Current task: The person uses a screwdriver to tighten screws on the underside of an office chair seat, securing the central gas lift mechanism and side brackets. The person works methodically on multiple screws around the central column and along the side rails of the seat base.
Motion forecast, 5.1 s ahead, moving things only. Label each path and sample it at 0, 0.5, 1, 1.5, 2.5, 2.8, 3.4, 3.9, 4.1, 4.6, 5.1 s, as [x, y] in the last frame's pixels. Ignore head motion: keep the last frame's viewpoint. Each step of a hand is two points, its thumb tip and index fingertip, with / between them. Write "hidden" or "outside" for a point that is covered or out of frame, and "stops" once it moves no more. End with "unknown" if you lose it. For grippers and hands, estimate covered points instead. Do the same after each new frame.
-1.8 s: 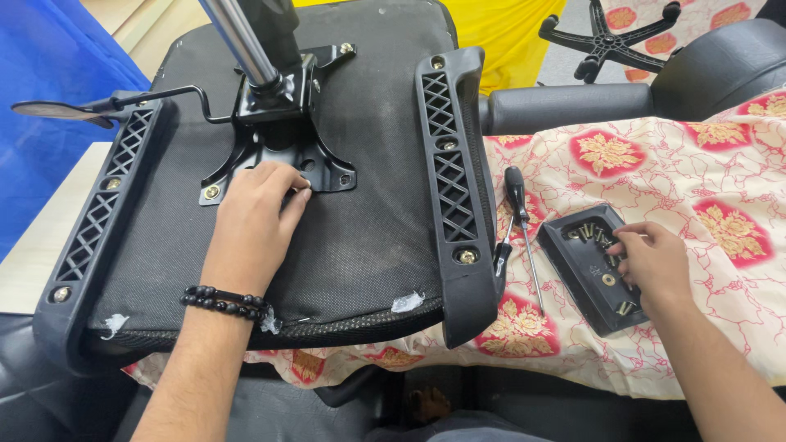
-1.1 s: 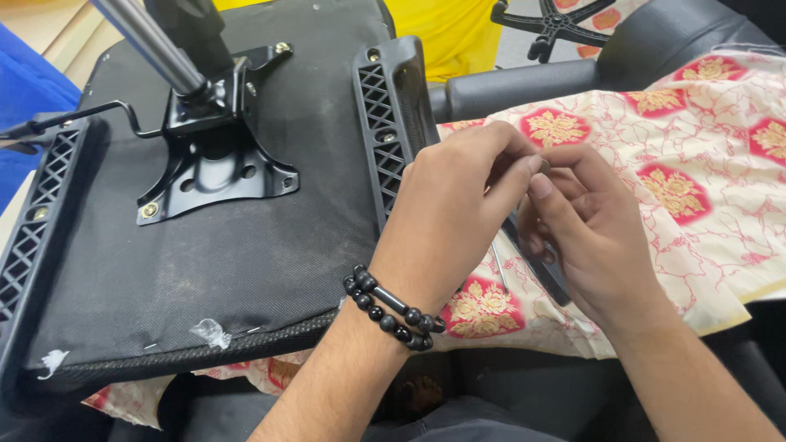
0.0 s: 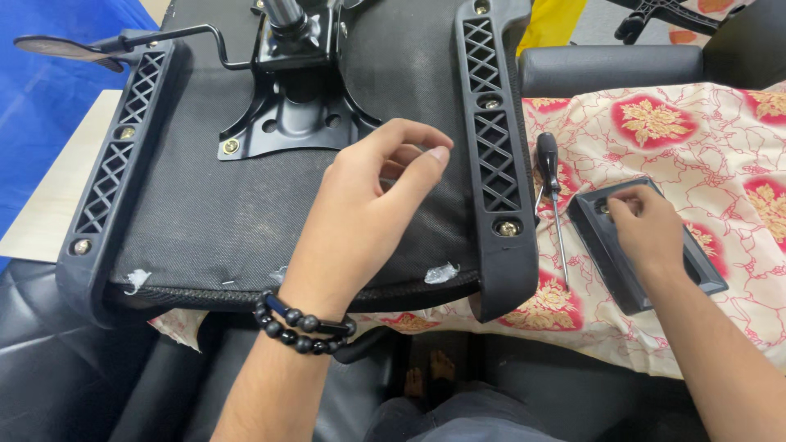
long black-handled screwdriver: [554, 203] [545, 171] [537, 139] [528, 106] [192, 0] outside outside outside outside outside outside
short brass screw: [230, 146] [230, 146] [230, 146] [230, 146] [230, 146] [230, 146] [230, 146] [230, 146] [230, 146] [222, 128] [220, 129]
left hand: [441, 157]/[444, 148] [265, 141]/[288, 134] [190, 146]/[190, 133] [227, 154]/[215, 116] [209, 146]/[215, 127] [209, 144]/[213, 122] [201, 88]/[202, 88] [218, 99]/[214, 98] [210, 102]/[214, 89] [205, 114]/[217, 96] [201, 116]/[212, 98]
right hand: [613, 202]/[615, 200] [539, 211]/[556, 194] [557, 189]/[561, 186] [552, 106]/[541, 120] [204, 21]/[217, 1] [187, 15]/outside outside outside outside outside outside

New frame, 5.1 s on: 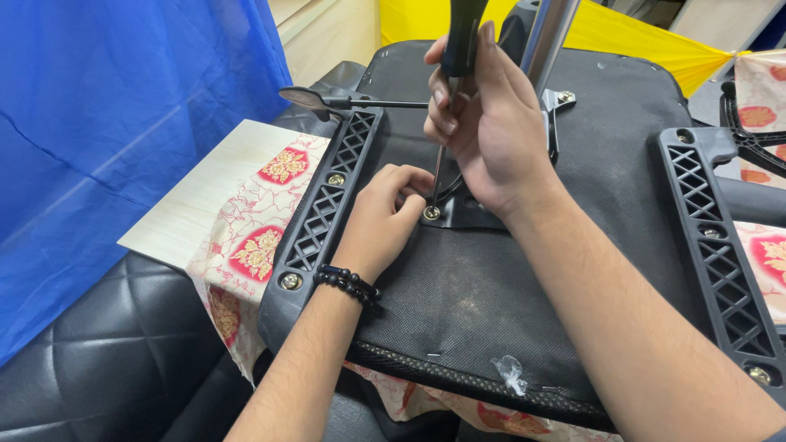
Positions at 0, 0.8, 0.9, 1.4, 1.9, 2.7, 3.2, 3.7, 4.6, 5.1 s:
long black-handled screwdriver: [453, 88] [458, 86] [464, 80] [446, 80] [445, 86] [445, 85] [434, 86] [451, 96] [608, 146] outside
left hand: [417, 198]/[429, 183] [432, 216]/[428, 198] [434, 217]/[430, 199] [437, 213]/[431, 197] [439, 216]/[419, 182] [442, 218]/[424, 194] [436, 218]/[423, 191] [429, 221]/[418, 195] [430, 225]/[424, 200] [426, 222]/[432, 202]
right hand: [493, 28]/[433, 63] [497, 26]/[449, 50] [508, 20]/[443, 49] [497, 31]/[431, 58] [477, 37]/[439, 71] [483, 32]/[421, 65] [478, 34]/[410, 59] [476, 38]/[458, 55] [643, 69]/[596, 100] outside

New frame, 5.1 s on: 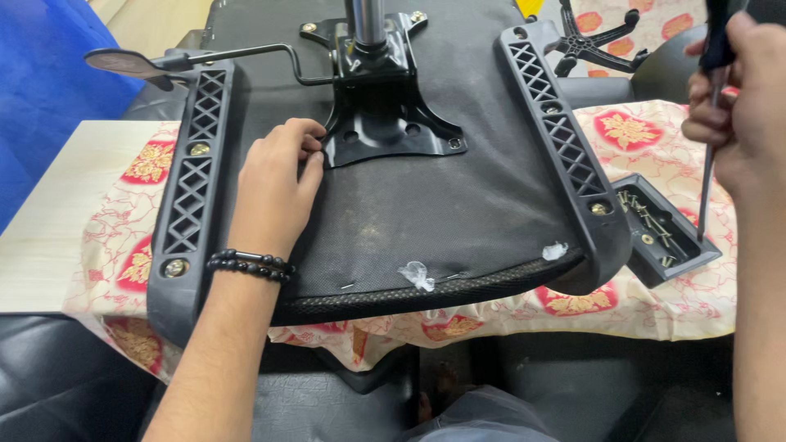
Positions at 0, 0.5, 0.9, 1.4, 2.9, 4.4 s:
long black-handled screwdriver: [715, 96] [581, 179] hidden hidden hidden hidden
left hand: [317, 158]/[317, 135] [330, 157]/[324, 141] [321, 155]/[314, 133] [314, 148]/[305, 140] [273, 145]/[274, 134] [276, 148]/[269, 134]
right hand: [740, 28]/[703, 59] [573, 200]/[576, 198] [556, 199]/[555, 184] [574, 42]/[567, 38] [312, 152]/[299, 131] [321, 145]/[287, 131]

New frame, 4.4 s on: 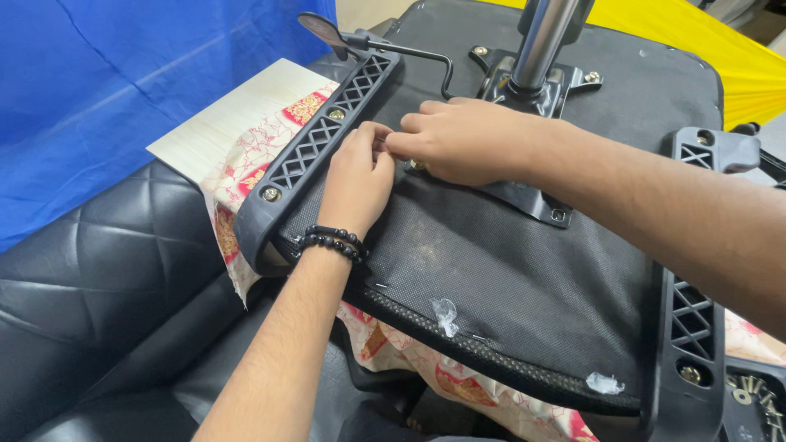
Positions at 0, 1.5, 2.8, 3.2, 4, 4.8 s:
right hand: [421, 165]/[400, 141] [412, 168]/[426, 143] [407, 156]/[420, 133] [419, 161]/[419, 132] [413, 172]/[394, 135] [421, 166]/[414, 140]

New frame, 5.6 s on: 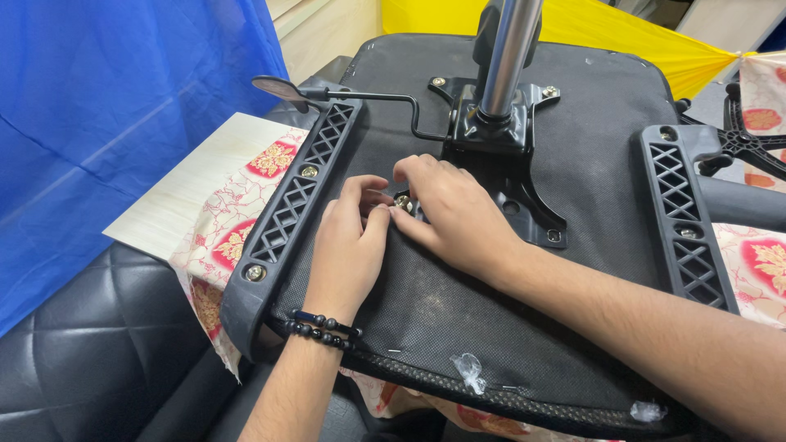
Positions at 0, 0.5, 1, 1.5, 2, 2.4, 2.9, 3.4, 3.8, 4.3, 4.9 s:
left hand: [382, 208]/[381, 187] [383, 201]/[383, 183] [386, 203]/[383, 183] [388, 204]/[384, 181] [386, 207]/[380, 181] [380, 203]/[375, 184] [379, 204]/[375, 183] [379, 204]/[377, 186] [380, 202]/[378, 185] [380, 204]/[379, 188] [407, 220]/[389, 201]
right hand: [399, 212]/[403, 180] [399, 209]/[399, 176] [404, 211]/[402, 173] [402, 212]/[401, 172] [400, 213]/[394, 177] [399, 212]/[395, 184] [403, 214]/[423, 194] [402, 215]/[421, 195] [401, 213]/[422, 196] [403, 210]/[414, 198] [412, 184]/[408, 179]

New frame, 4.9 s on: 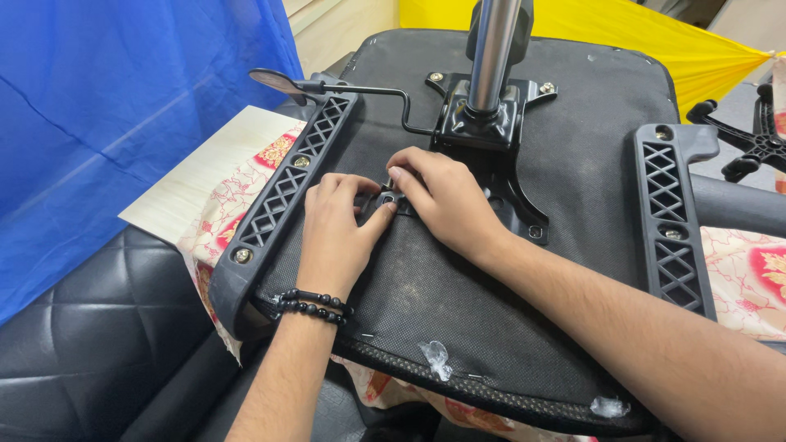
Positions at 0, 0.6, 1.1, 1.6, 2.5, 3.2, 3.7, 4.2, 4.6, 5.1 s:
short brass screw: [391, 183] [456, 172] [649, 201] [765, 383] hidden hidden hidden hidden hidden hidden
left hand: [391, 209]/[376, 190] [466, 183]/[440, 185] [622, 243]/[624, 208] [594, 272]/[593, 258] [522, 284]/[524, 252] [348, 268]/[340, 242] [333, 266]/[331, 249] [623, 191]/[624, 173] [641, 211]/[631, 181] [636, 208]/[623, 184]
right hand: [395, 174]/[393, 169] [467, 158]/[457, 180] [680, 195]/[638, 196] [769, 390]/[767, 382] [649, 323]/[653, 308] [680, 189]/[645, 210] [656, 198]/[633, 218] [668, 217]/[640, 232] [671, 308]/[682, 304] [651, 310]/[652, 312]

